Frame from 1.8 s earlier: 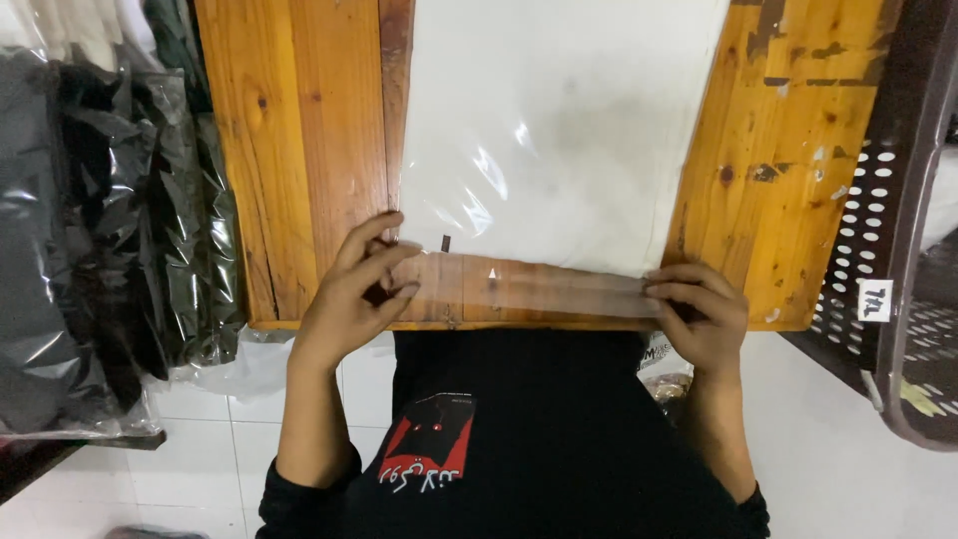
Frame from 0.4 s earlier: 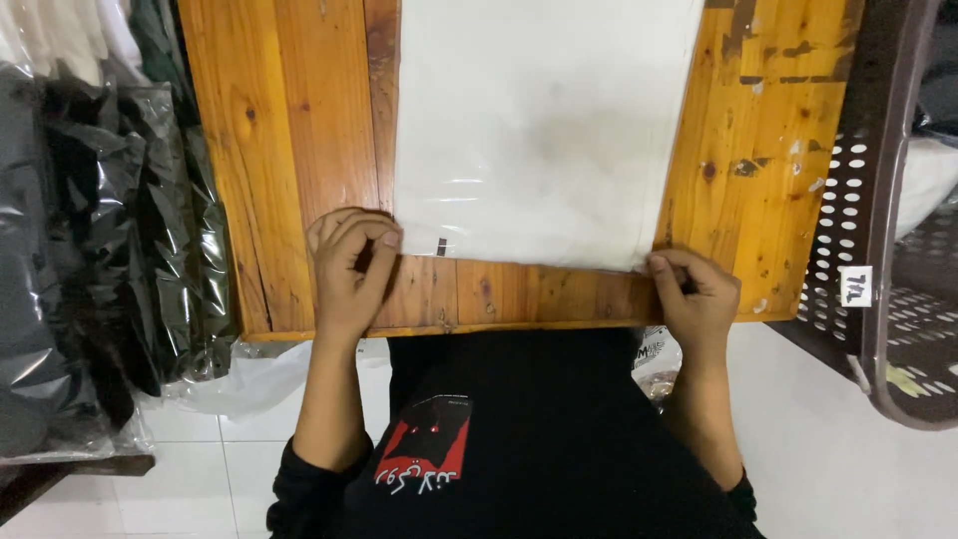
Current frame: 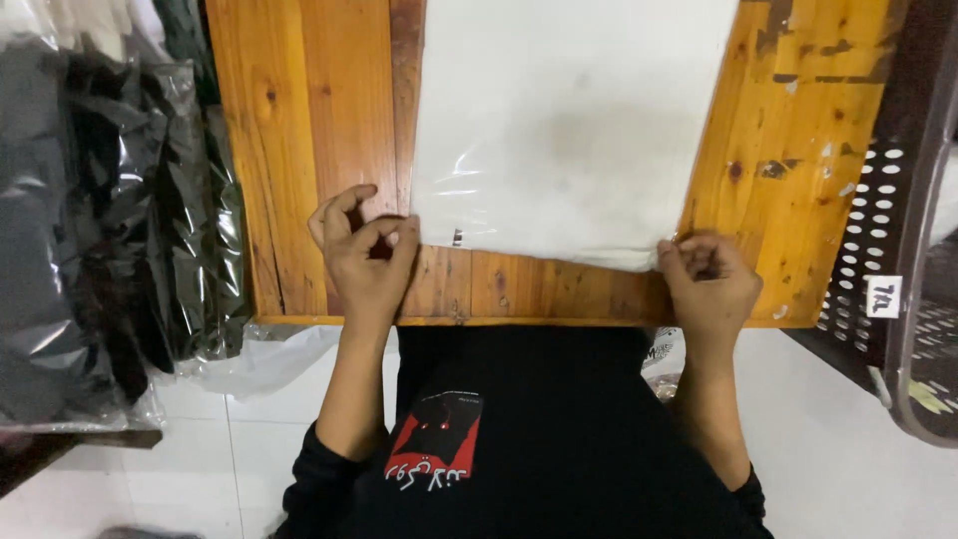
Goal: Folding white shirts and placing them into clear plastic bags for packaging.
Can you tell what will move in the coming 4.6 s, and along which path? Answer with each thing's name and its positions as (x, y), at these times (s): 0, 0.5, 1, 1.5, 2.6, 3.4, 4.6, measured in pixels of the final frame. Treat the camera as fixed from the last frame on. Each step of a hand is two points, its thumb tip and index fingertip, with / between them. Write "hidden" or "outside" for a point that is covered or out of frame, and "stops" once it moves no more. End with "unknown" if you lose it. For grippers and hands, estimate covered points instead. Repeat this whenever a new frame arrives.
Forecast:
white shirt in clear plastic bag: (566, 112) (553, 155) (548, 199) (535, 178) (527, 198) (532, 189) (488, 196)
left hand: (413, 217)/(406, 229) (437, 244)/(436, 195) (446, 244)/(443, 192) (455, 249)/(443, 194) (439, 261)/(427, 209) (446, 258)/(435, 209) (439, 259)/(439, 203)
right hand: (667, 245)/(682, 247) (592, 256)/(630, 190) (587, 254)/(613, 184) (590, 245)/(610, 185) (601, 242)/(615, 190) (596, 249)/(614, 191) (573, 258)/(590, 206)

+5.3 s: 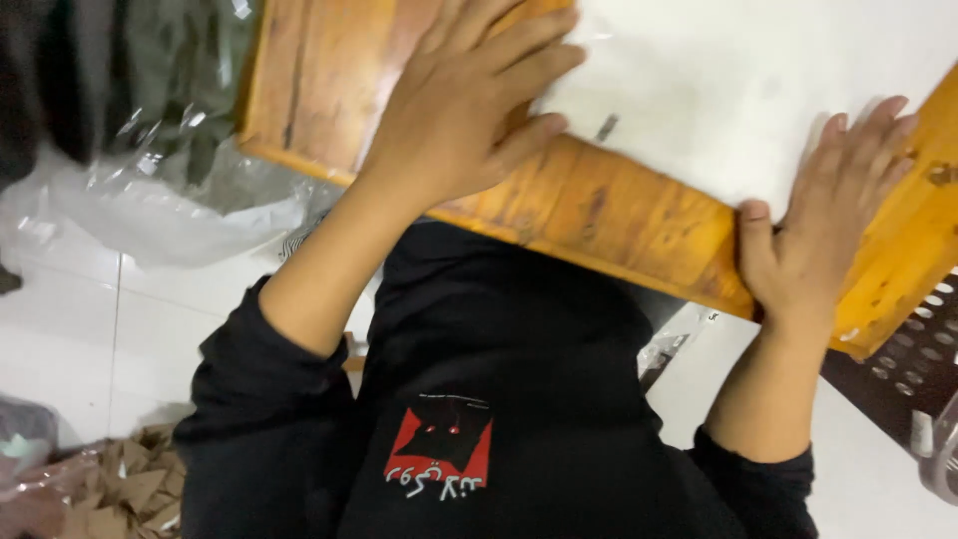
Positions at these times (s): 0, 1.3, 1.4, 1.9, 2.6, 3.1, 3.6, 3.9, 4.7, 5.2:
white shirt in clear plastic bag: (741, 75) (668, 131) (667, 131) (665, 116) (662, 88) (651, 65) (659, 60) (654, 55) (738, 109) (679, 28)
right hand: (752, 204)/(842, 117) (796, 179)/(848, 116) unknown

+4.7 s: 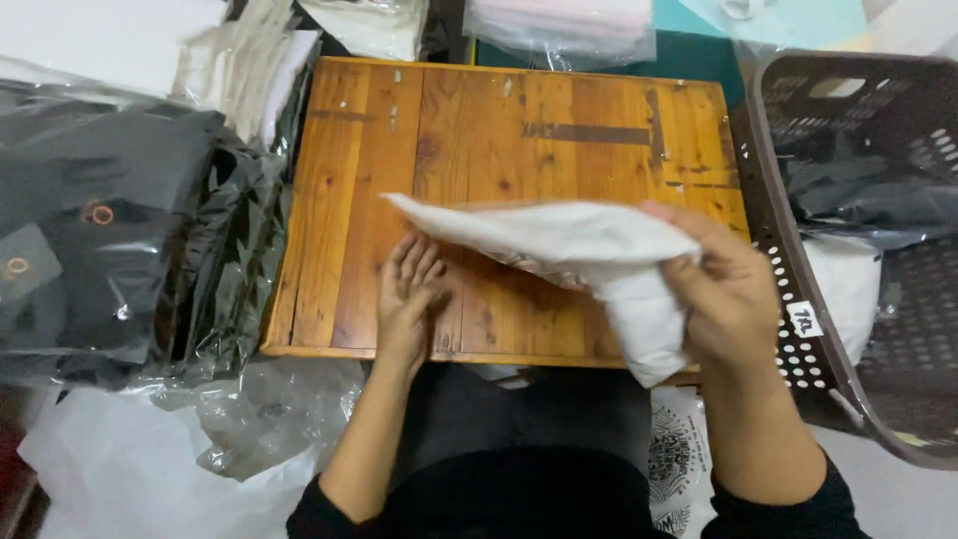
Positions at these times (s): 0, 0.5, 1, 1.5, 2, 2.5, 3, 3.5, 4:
white shirt in clear plastic bag: (561, 252) (535, 238) (531, 253) (506, 191) (190, 15) (170, 68) (156, 52) (106, 53) (106, 53)
left hand: (445, 287)/(411, 237) (441, 225)/(405, 198) (428, 241)/(419, 239) (340, 159)/(349, 136) unknown
right hand: (669, 253)/(655, 213) (636, 247)/(661, 230) (632, 242)/(630, 247) (620, 175)/(617, 172) outside (179, 51)/outside (297, 109)/(305, 52) (688, 241)/(715, 221) (718, 270)/(745, 250)

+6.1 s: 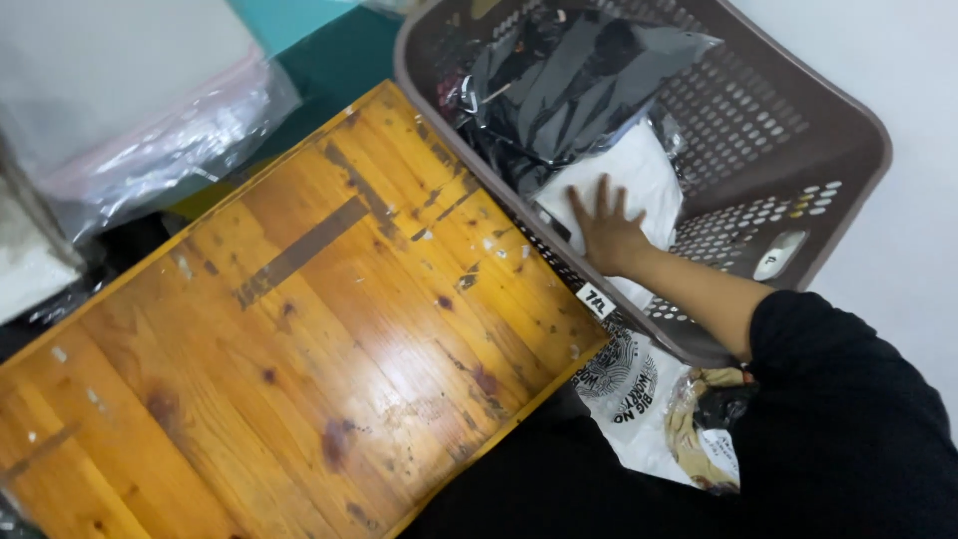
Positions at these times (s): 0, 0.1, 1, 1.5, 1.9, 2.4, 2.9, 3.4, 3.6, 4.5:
white shirt in clear plastic bag: (621, 202) (626, 198) (662, 238) (651, 191) (437, 356) (367, 443) (360, 457) (395, 451) (389, 459) (343, 507)
right hand: (573, 254)/(573, 191) (575, 241)/(545, 204) (625, 221)/(642, 214) (595, 190)/(588, 208) (491, 295)/(498, 226) (424, 354)/(443, 307) (483, 374)/(459, 361) (502, 373)/(476, 353) (501, 367)/(474, 341) (472, 339)/(382, 399)

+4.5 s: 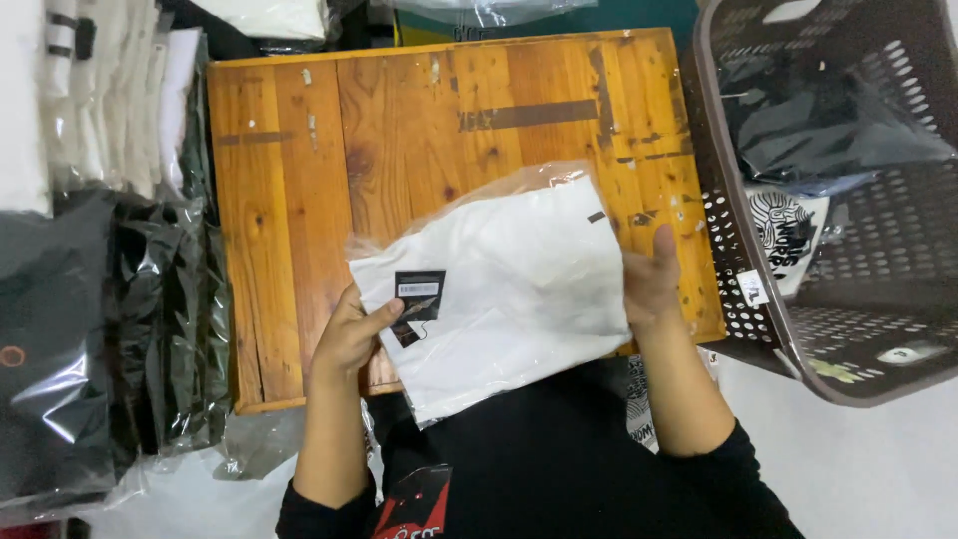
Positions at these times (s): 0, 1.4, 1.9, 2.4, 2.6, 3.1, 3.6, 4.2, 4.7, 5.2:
white shirt in clear plastic bag: (494, 292) (504, 306) (499, 318) (492, 318) (495, 308) (499, 301) (495, 291) (500, 268) (509, 257) (514, 251)
left hand: (401, 304)/(399, 266) (370, 304)/(361, 244) (400, 295)/(404, 259) (391, 286)/(389, 262) (337, 240)/(386, 237) (395, 238)/(396, 226) (391, 212)/(386, 203) (340, 196)/(331, 180) (399, 229)/(402, 215) (368, 228)/(370, 207)
right hand: (675, 224)/(559, 235) (601, 238)/(591, 214) (596, 252)/(588, 227) (580, 234)/(568, 227) (592, 232)/(584, 227) (588, 228)/(576, 224) (577, 227)/(565, 224) (606, 217)/(588, 200) (615, 213)/(598, 177) (620, 246)/(648, 202)

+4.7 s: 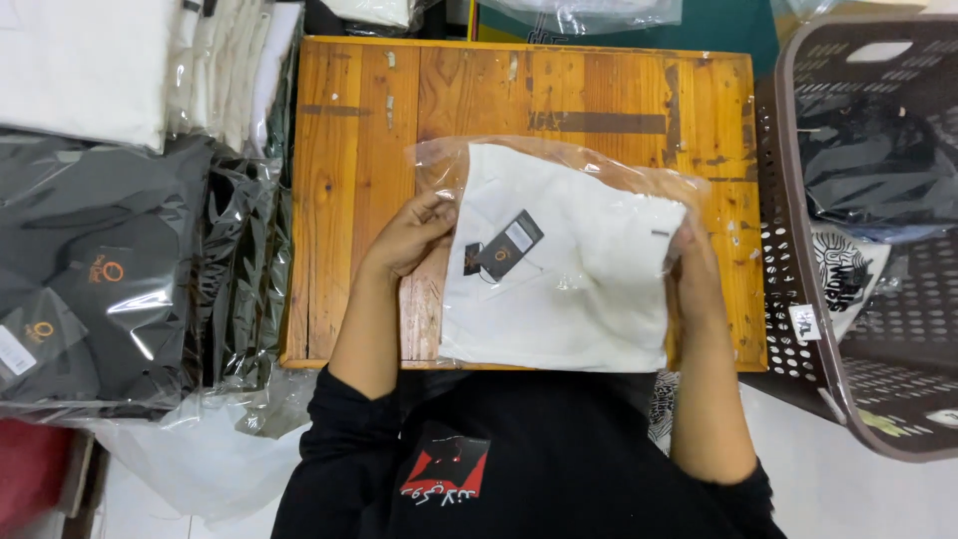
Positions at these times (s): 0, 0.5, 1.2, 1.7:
left hand: (456, 217)/(461, 203) (432, 210)/(437, 190) (464, 297)/(412, 243) (443, 306)/(396, 273)
right hand: (676, 228)/(662, 191) (674, 262)/(709, 223) (662, 265)/(689, 235) (654, 264)/(688, 235)

